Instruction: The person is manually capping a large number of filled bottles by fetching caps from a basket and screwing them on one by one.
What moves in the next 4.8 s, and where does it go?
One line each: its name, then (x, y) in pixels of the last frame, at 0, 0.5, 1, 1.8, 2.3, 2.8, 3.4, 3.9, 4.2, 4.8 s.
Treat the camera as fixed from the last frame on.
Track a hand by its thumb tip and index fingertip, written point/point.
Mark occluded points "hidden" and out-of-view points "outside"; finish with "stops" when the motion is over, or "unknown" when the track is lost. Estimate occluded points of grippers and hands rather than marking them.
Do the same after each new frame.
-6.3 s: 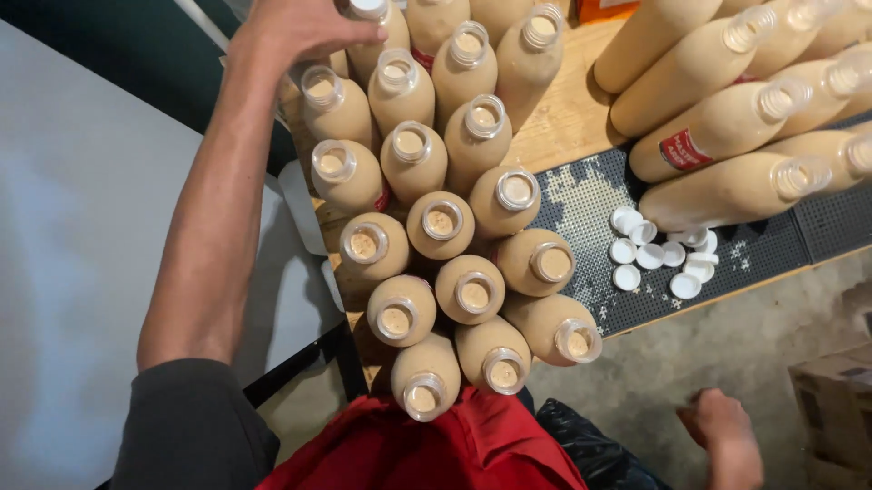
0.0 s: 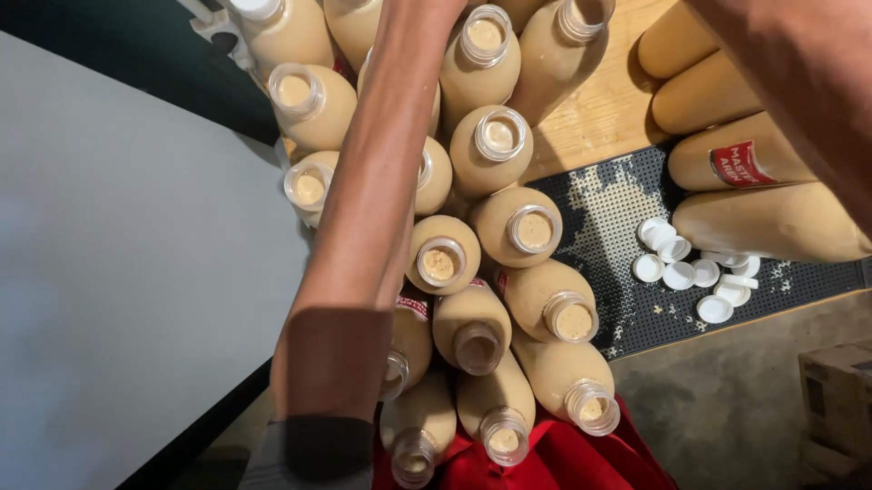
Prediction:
white bottle cap: (649, 268) (649, 268) (650, 274) outside (400, 139) hidden hidden (284, 99) stops
white bottle cap: (679, 275) (679, 275) (679, 275) (679, 275) (679, 275) (679, 275) (679, 275) (679, 275) (668, 285) outside

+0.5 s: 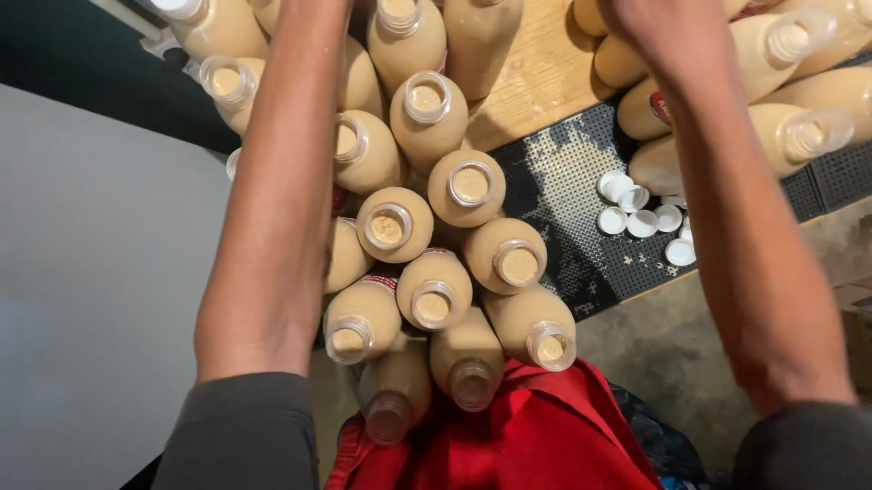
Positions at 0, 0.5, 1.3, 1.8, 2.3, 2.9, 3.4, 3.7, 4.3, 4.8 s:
white bottle cap: (612, 220) (615, 224) (735, 440) (319, 93) hidden hidden (233, 90) (233, 90) (233, 90) hidden
white bottle cap: (642, 223) (642, 223) (642, 223) (642, 223) (642, 223) (642, 223) (642, 223) (639, 236) (794, 451) (708, 383)

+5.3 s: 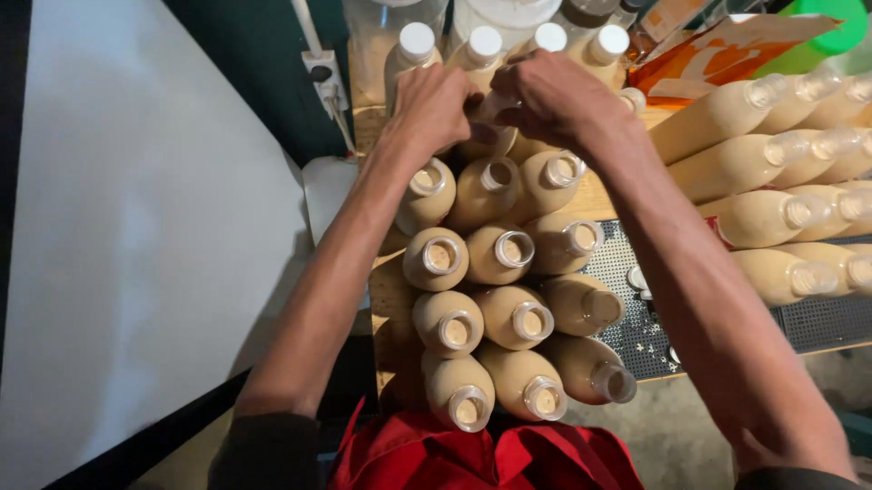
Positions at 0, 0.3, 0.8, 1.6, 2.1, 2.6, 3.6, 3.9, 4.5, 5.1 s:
white bottle cap: (581, 258) (489, 109) (493, 114) stops
white bottle cap: (674, 354) (674, 354) (674, 354) (674, 354) (674, 354) (672, 414) (563, 102) hidden hidden hidden
left hand: (450, 116)/(458, 124) (443, 115)/(451, 117) (462, 122)/(451, 116) (441, 104)/(460, 113) (515, 128)/(507, 102) (543, 122)/(547, 56) (522, 120)/(537, 102) (513, 113)/(532, 102) (537, 130)/(532, 113) (515, 106)/(536, 101)
right hand: (503, 115)/(510, 117) (493, 120)/(505, 105) (501, 127)/(492, 112) (494, 77)/(498, 86) (720, 362)/(722, 364) (673, 420)/(673, 397) (574, 110)/(565, 107) (564, 110)/(578, 112) (544, 102)/(588, 108) (547, 92)/(543, 91)

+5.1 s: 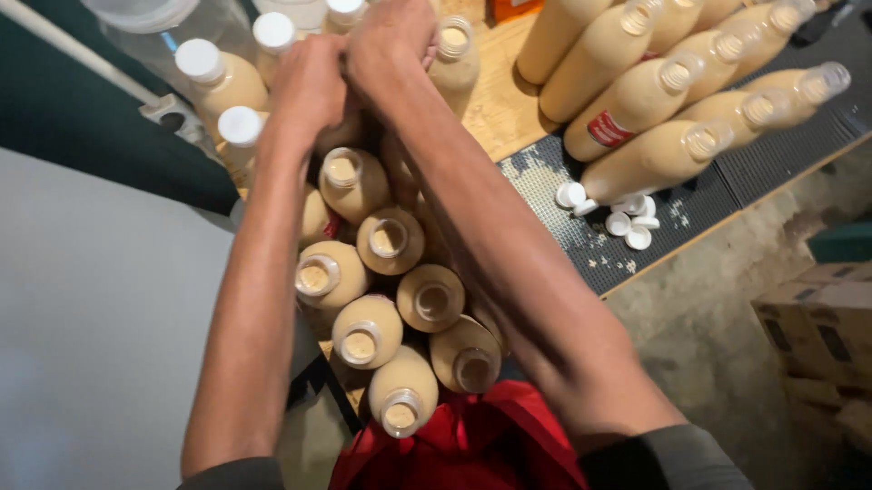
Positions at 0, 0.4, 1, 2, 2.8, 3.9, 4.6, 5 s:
white bottle cap: (619, 223) (619, 223) (619, 223) (619, 223) (619, 223) (619, 223) (617, 225) (677, 388)
left hand: (344, 83)/(366, 68) (400, 99)/(376, 71) (400, 100)/(368, 72) (452, 81)/(432, 53) (445, 73)/(421, 66) (435, 73)/(425, 67) (463, 71)/(432, 35) (710, 447)/(677, 360)
right hand: (382, 51)/(377, 52) (676, 223)/(693, 252) (656, 368)/(665, 350) (453, 55)/(490, 31) (443, 40)/(479, 21) (446, 9)/(475, 36) (616, 234)/(621, 236) (702, 406)/(693, 406)

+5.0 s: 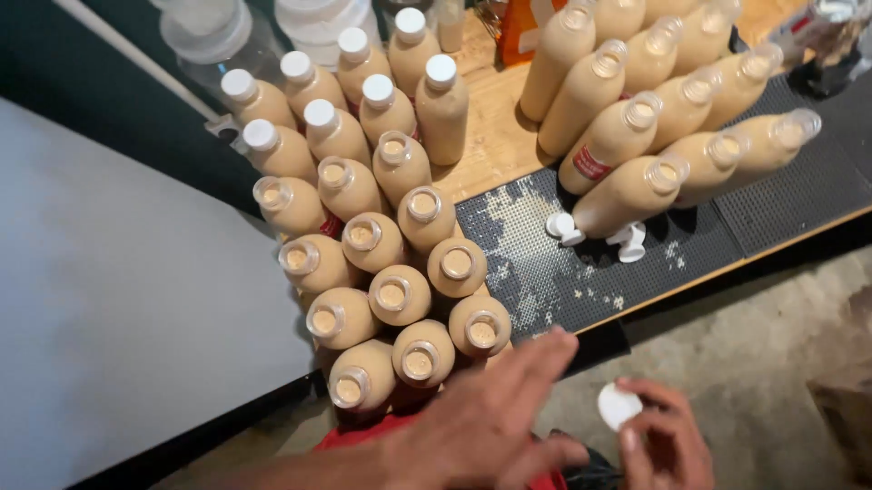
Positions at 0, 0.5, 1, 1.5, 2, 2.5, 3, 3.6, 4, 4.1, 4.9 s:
white bottle cap: (619, 406) (670, 446) (459, 314) (255, 186) (262, 201) (268, 199) stops
white bottle cap: hidden hidden hidden hidden hidden hidden hidden (631, 258) (631, 258) (634, 258) (625, 303)
left hand: (577, 420)/(573, 348) (674, 437)/(681, 452) outside (245, 249)/(239, 184) (278, 230)/(250, 195) (278, 225)/(247, 195) (280, 216)/(255, 204) (293, 209)/(275, 192) (298, 214)/(271, 201) (300, 214)/(273, 200) (295, 204)/(273, 160)
right hand: (632, 420)/(628, 422) (655, 464)/(679, 414) unknown

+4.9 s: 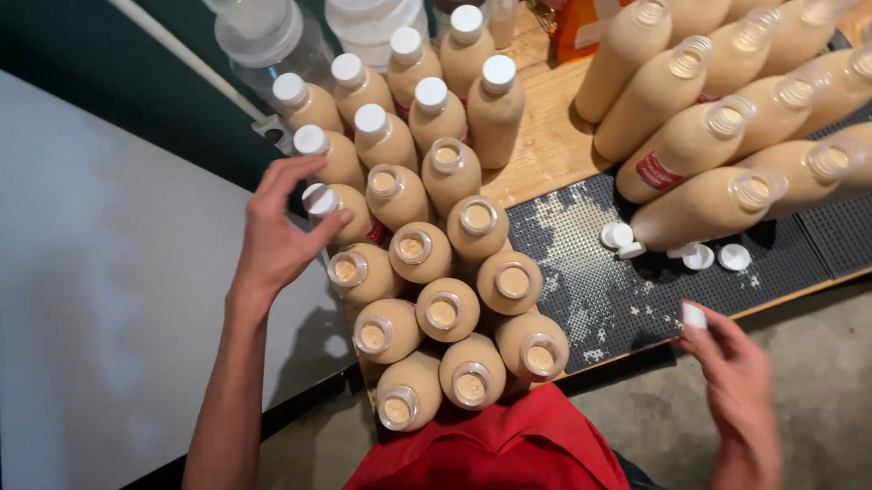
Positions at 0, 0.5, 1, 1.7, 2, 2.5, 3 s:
white bottle cap: (694, 316) (665, 346) (369, 171) (369, 178) (378, 169) hidden hidden
left hand: (349, 209)/(327, 163) (402, 212)/(380, 164) (366, 196)/(365, 183) (376, 197)/(361, 185) (359, 196)/(362, 185) (359, 187)/(357, 187) (371, 191)/(367, 178)
right hand: (690, 337)/(695, 310) (663, 373)/(649, 333) (387, 189)/(380, 173) (387, 169)/(376, 175) (388, 190)/(381, 159) (371, 188)/(395, 163) (398, 173)/(417, 162)

